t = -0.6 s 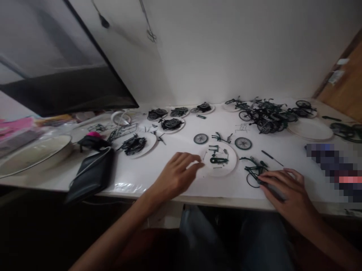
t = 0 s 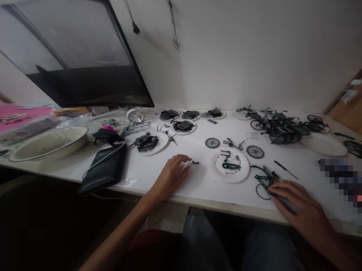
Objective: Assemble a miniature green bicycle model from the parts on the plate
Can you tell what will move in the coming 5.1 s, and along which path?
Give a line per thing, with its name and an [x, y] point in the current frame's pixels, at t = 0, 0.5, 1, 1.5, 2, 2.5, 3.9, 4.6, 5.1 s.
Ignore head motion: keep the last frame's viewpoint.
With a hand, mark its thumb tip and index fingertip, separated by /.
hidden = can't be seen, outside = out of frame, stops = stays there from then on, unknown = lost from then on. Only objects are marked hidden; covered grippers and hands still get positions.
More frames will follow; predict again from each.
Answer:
green miniature bicycle frame: [266, 181] [264, 181] [262, 177] [263, 177] [262, 176] [261, 173] [264, 176] stops
green miniature chain guard: [231, 166] [231, 166] [231, 166] [231, 166] [231, 166] [231, 166] [231, 166] [262, 180] [264, 182]
left hand: [188, 167]/[191, 161] [188, 168]/[191, 164] [190, 173]/[196, 168] [191, 164]/[195, 157] [198, 163]/[199, 165] [198, 164]/[199, 163] [199, 164]/[202, 161] [255, 176]/[256, 176] [254, 178]/[256, 172]
right hand: [275, 199]/[270, 191] [275, 201]/[268, 194] [276, 195]/[269, 187] [276, 195]/[269, 187] [274, 196]/[268, 184] [260, 185]/[254, 177] [277, 180]/[277, 182] [270, 183]/[272, 185] [267, 186]/[267, 182]

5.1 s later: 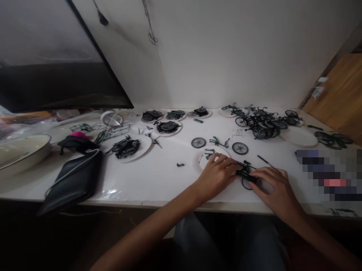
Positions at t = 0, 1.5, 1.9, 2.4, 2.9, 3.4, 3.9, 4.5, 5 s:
left hand: [238, 174]/[240, 168] [215, 157]/[218, 156] [230, 148]/[234, 150] [233, 148]/[235, 146] [233, 148]/[235, 146] [234, 149]/[235, 147] [233, 149]/[236, 147] [246, 173]/[245, 168] [246, 179]/[246, 178]
right hand: [250, 180]/[250, 177] [254, 177]/[252, 175] [243, 144]/[241, 143] [237, 147]/[237, 146] [235, 148]/[237, 146] [235, 149]/[239, 147] [237, 148]/[246, 147] [257, 169]/[263, 172] [256, 178]/[254, 184]

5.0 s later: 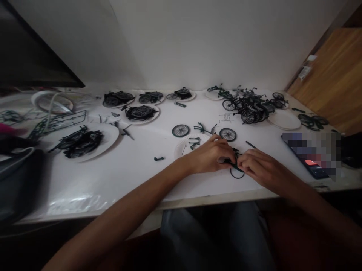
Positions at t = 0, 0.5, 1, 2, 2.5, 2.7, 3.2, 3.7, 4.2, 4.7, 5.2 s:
small black screwdriver: [253, 146] [253, 146] [254, 146] [246, 156] [246, 156] [245, 156] [245, 156] [244, 156] [243, 154] hidden hidden
left hand: [235, 168]/[235, 167] [234, 168]/[235, 167] [235, 169]/[240, 168] stops
right hand: [245, 167]/[243, 173] [246, 171]/[239, 173] [257, 149]/[252, 146] [246, 161]/[245, 150] [245, 162]/[245, 150] [245, 163]/[244, 151] [244, 162]/[243, 151] [244, 163]/[242, 152] [244, 161]/[241, 150] [243, 158]/[240, 154] [244, 156]/[238, 153]

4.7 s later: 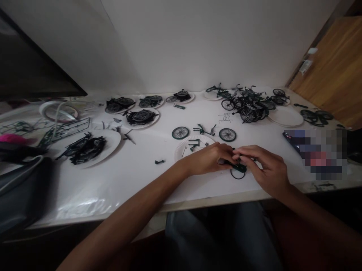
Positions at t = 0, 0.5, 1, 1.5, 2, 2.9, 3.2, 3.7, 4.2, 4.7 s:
green miniature bicycle frame: [238, 163] [239, 164] [239, 164] [238, 164] [238, 164] [238, 163] [238, 163] [238, 162] [242, 154] [242, 149]
green miniature chain guard: [239, 168] [240, 168] [240, 168] [239, 168] [239, 168] [238, 168] [239, 168] [238, 167] [241, 157] [242, 149]
left hand: [235, 169]/[242, 169] [234, 168]/[242, 168] [235, 169]/[242, 169] [234, 169]/[241, 169] [235, 168]/[241, 170] [234, 169]/[238, 169] [233, 169]/[236, 170] [233, 168]/[238, 169] [236, 161]/[241, 155] [236, 150]/[237, 146]
right hand: [242, 159]/[238, 154] [243, 156]/[237, 154] [242, 157]/[237, 157] [241, 158]/[233, 154] [236, 157]/[241, 160] [234, 160]/[242, 163] [233, 159]/[243, 163] [234, 158]/[244, 162] [259, 141]/[261, 140] [249, 154]/[243, 144]

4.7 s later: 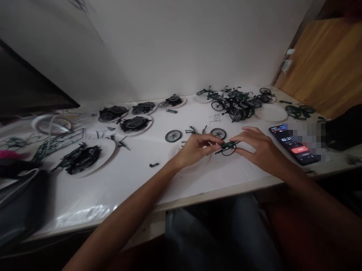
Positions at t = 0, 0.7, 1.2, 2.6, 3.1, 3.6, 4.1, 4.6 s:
left hand: [222, 147]/[224, 143] [225, 148]/[224, 148] [224, 147]/[221, 149] stops
right hand: [234, 149]/[229, 141] [230, 150]/[227, 147] [228, 152]/[224, 147] [229, 150]/[226, 147] [229, 148]/[226, 144] [229, 148]/[224, 145] [228, 150]/[225, 146] [228, 150]/[229, 146]

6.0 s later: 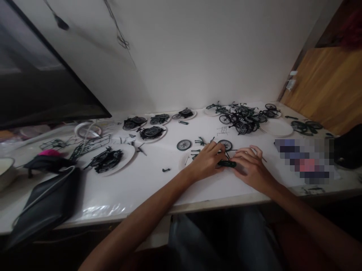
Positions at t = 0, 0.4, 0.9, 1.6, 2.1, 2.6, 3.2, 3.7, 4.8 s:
green miniature bicycle frame: [227, 158] [227, 162] [227, 164] [232, 163] [232, 161] [233, 160] [236, 161] [234, 161] [234, 164]
green miniature chain guard: [227, 163] [227, 167] [227, 168] [232, 167] [233, 165] [235, 163] [238, 166] [236, 166] [235, 170]
left hand: [226, 166]/[225, 160] [228, 172]/[226, 164] [229, 173]/[228, 166] [227, 167]/[227, 164] [225, 162]/[223, 163] [226, 162]/[227, 164] [227, 163]/[228, 166] [225, 162]/[226, 166] [227, 166]/[228, 172]
right hand: [234, 166]/[230, 164] [232, 169]/[230, 167] [232, 169]/[231, 167] [232, 169]/[231, 166] [233, 167]/[233, 164] [235, 167]/[237, 163] [240, 170]/[241, 165] [241, 171]/[241, 167] [241, 174]/[239, 169]

